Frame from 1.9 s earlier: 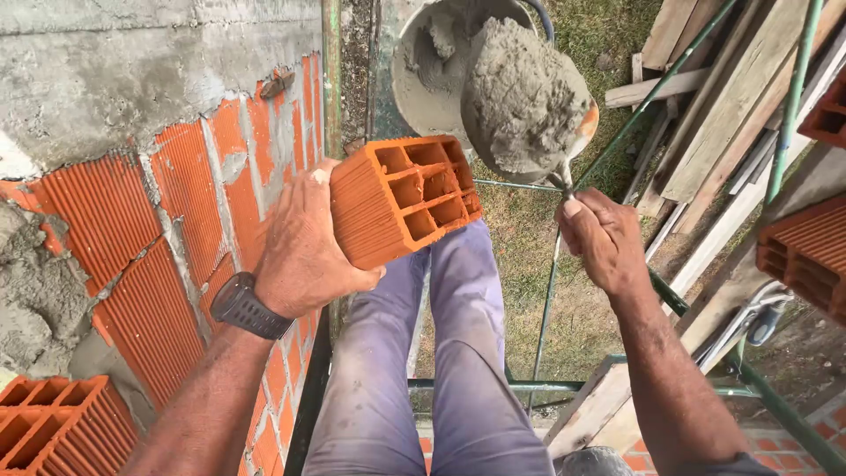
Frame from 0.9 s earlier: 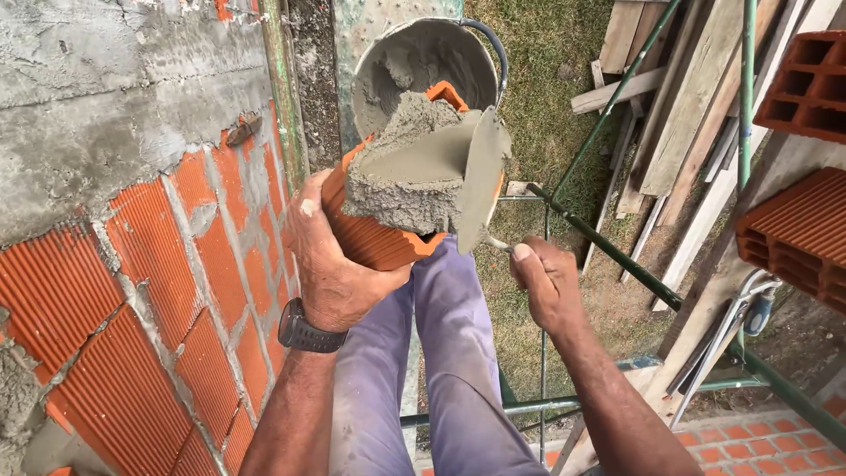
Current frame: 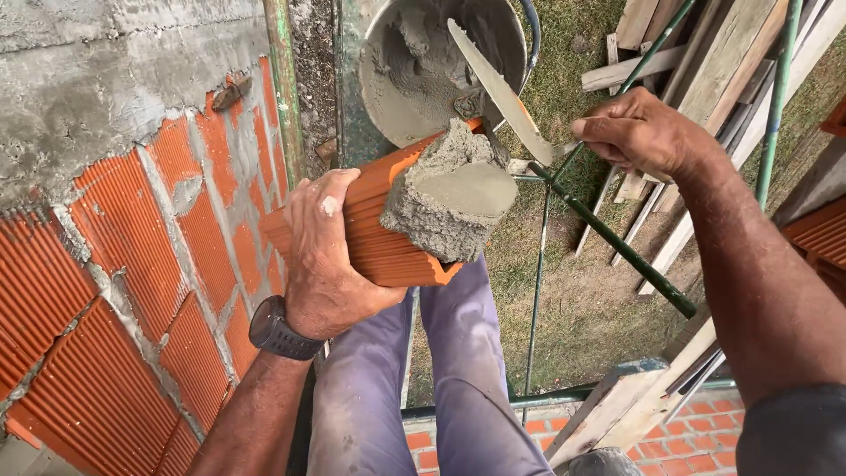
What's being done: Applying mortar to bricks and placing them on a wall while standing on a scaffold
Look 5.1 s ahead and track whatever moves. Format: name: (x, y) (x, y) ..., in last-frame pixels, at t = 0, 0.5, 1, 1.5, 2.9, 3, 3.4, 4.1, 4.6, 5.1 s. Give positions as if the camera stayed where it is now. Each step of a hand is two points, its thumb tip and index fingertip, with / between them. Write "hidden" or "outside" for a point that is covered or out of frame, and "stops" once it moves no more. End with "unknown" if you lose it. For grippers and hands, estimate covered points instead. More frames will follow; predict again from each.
orange hollow clay brick: (383, 218) (385, 247) (370, 365) outside outside outside (325, 368) outside outside outside
steel trowel with wooden handle: (513, 108) (484, 93) (479, 103) (470, 133) stops
left hand: (424, 257)/(354, 178) (419, 298)/(371, 204) (413, 424)/(335, 295) outside/(343, 435) unknown
right hand: (579, 130)/(619, 155) (530, 95)/(533, 107) (515, 164)/(513, 184) (561, 275)/(533, 193) (639, 397)/(530, 244) (625, 397)/(522, 249) outside/(400, 403) outside outside outside

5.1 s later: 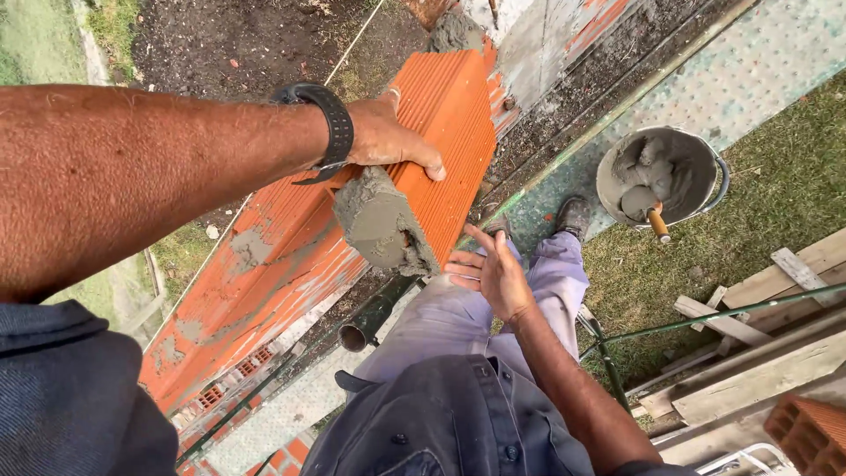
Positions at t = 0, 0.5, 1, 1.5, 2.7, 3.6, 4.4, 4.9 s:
orange hollow clay brick: (430, 152) (421, 108) (423, 86) (426, 86) (416, 58) (423, 64) (424, 76) (401, 71)
left hand: (443, 188)/(391, 95) (426, 136)/(394, 52) (416, 127)/(391, 16) (414, 125)/(401, 38) (399, 127)/(374, 27) (404, 122)/(376, 25) (400, 124)/(380, 42) (395, 126)/(377, 71)
right hand: (502, 231)/(467, 226) (535, 294)/(521, 287) (529, 299)/(522, 287) (520, 298)/(515, 287) (515, 299)/(512, 289) (520, 301)/(518, 291) (529, 296)/(528, 288) (642, 237)/(668, 245)

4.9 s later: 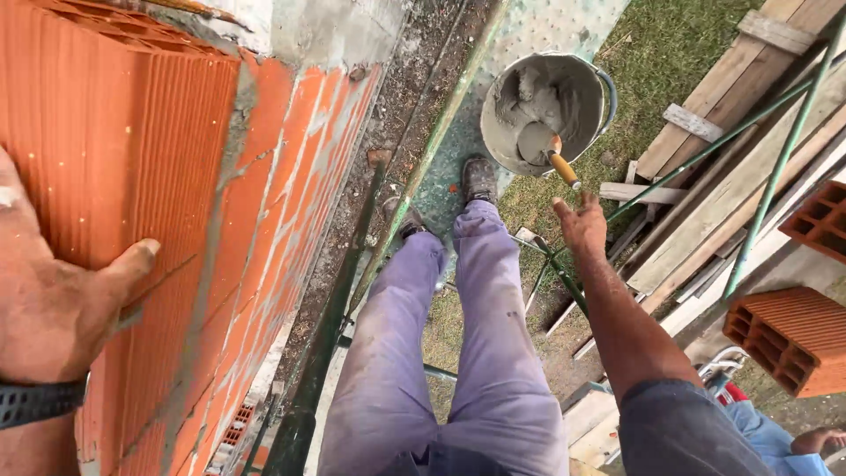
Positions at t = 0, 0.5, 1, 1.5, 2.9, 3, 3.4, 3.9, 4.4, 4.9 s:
orange hollow clay brick: (112, 159) (87, 162) (55, 166) (55, 166) (55, 166) (55, 166) (55, 166) (44, 157) (62, 148) (88, 156)
steel trowel with wooden handle: (545, 148) (558, 166) (514, 237) (184, 364) (125, 374) (207, 338) (281, 269) (236, 248) (180, 269) (181, 266)
right hand: (554, 200)/(583, 193) (599, 173)/(610, 200) (598, 298)/(612, 317) outside/(334, 468) outside (300, 475)/(324, 444) (353, 359)/(363, 363) (272, 346)/(287, 348) (221, 365)/(239, 360) (220, 350)/(228, 368)

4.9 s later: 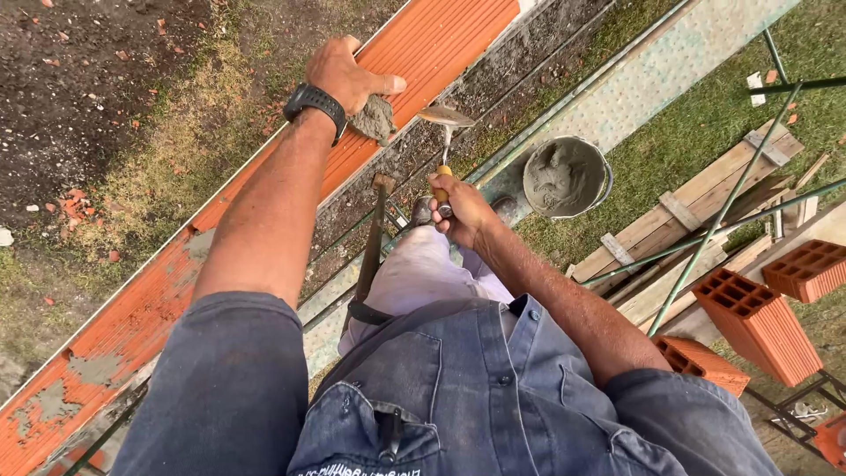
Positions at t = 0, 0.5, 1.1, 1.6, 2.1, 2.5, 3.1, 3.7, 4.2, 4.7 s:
orange hollow clay brick: (436, 46) (429, 31) (429, 40) stops
steel trowel with wooden handle: (447, 123) (486, 118) (473, 102) (469, 94) (464, 94) (463, 94) (455, 83) (441, 56) (428, 43) (419, 19)
left hand: (405, 85)/(354, 40) (399, 83)/(350, 41) (402, 107)/(366, 42) (391, 107)/(367, 49) (383, 93)/(386, 76) (390, 113)/(383, 68) (390, 120)/(384, 74) stops
right hand: (435, 182)/(441, 192) (508, 218)/(515, 206) (516, 177)/(527, 165) (520, 163)/(525, 177) (521, 171)/(523, 176) (519, 169)/(525, 172) (517, 157)/(533, 152) (499, 109)/(510, 117) (501, 90)/(515, 100) (491, 72)/(508, 79)

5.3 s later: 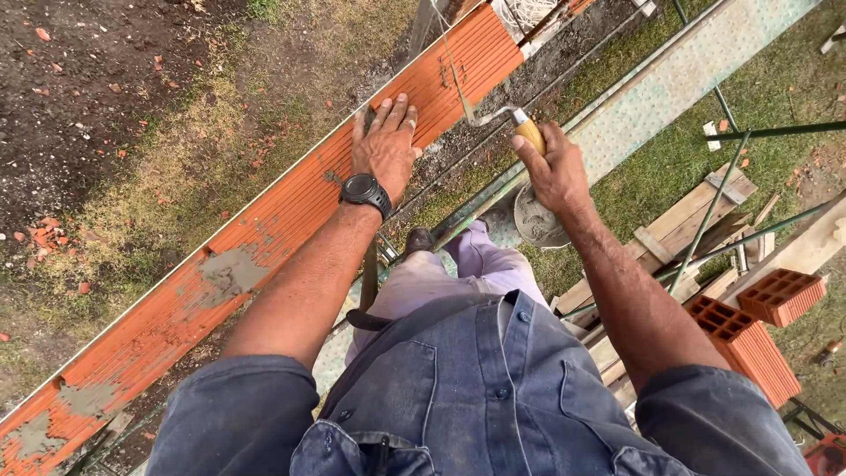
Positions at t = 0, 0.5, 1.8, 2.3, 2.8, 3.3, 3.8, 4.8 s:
steel trowel with wooden handle: (463, 93) (488, 115) (518, 165) (464, 142) (486, 133) (501, 208) (449, 203) (404, 206)
right hand: (515, 137)/(528, 145) (519, 179)/(533, 196) (508, 185)/(503, 192) (450, 142)/(444, 148) (461, 160)/(456, 170) (473, 237)/(468, 249) (419, 241)/(418, 246) (398, 218)/(396, 229)

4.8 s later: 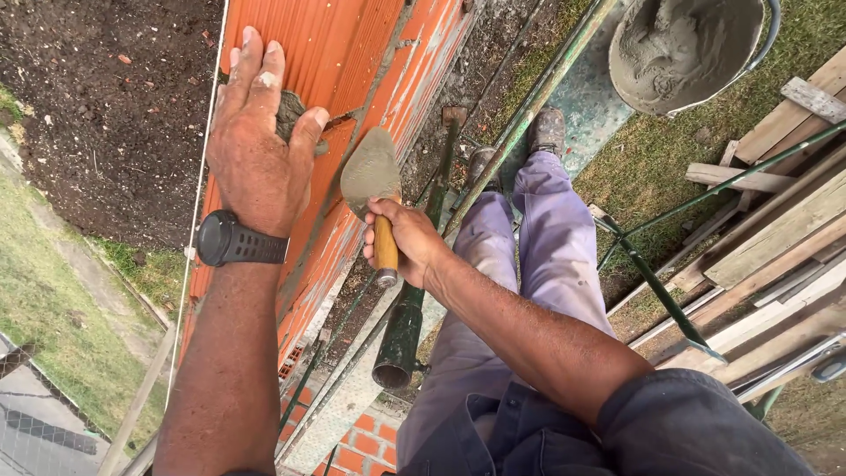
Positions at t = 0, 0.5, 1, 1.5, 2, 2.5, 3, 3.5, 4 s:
steel trowel with wooden handle: (373, 182) (415, 109) (530, 113) (405, 132) (469, 39) (659, 44) (281, 107) (268, 186) (276, 107)
left hand: (318, 117)/(273, 50) (319, 120)/(271, 53) (414, 298)/(392, 284) (435, 323)/(409, 319) (437, 323)/(413, 321) (438, 323)/(416, 324) (433, 334)/(412, 338) (406, 332)/(403, 330) (407, 328)/(414, 322)
right hand: (371, 202)/(371, 220) (415, 129)/(414, 149) (498, 174)/(495, 193) (377, 181)/(375, 195) (447, 116)/(449, 124) (607, 183)/(604, 194) (356, 249)/(373, 241) (352, 254)/(402, 275) (349, 131)/(390, 170)

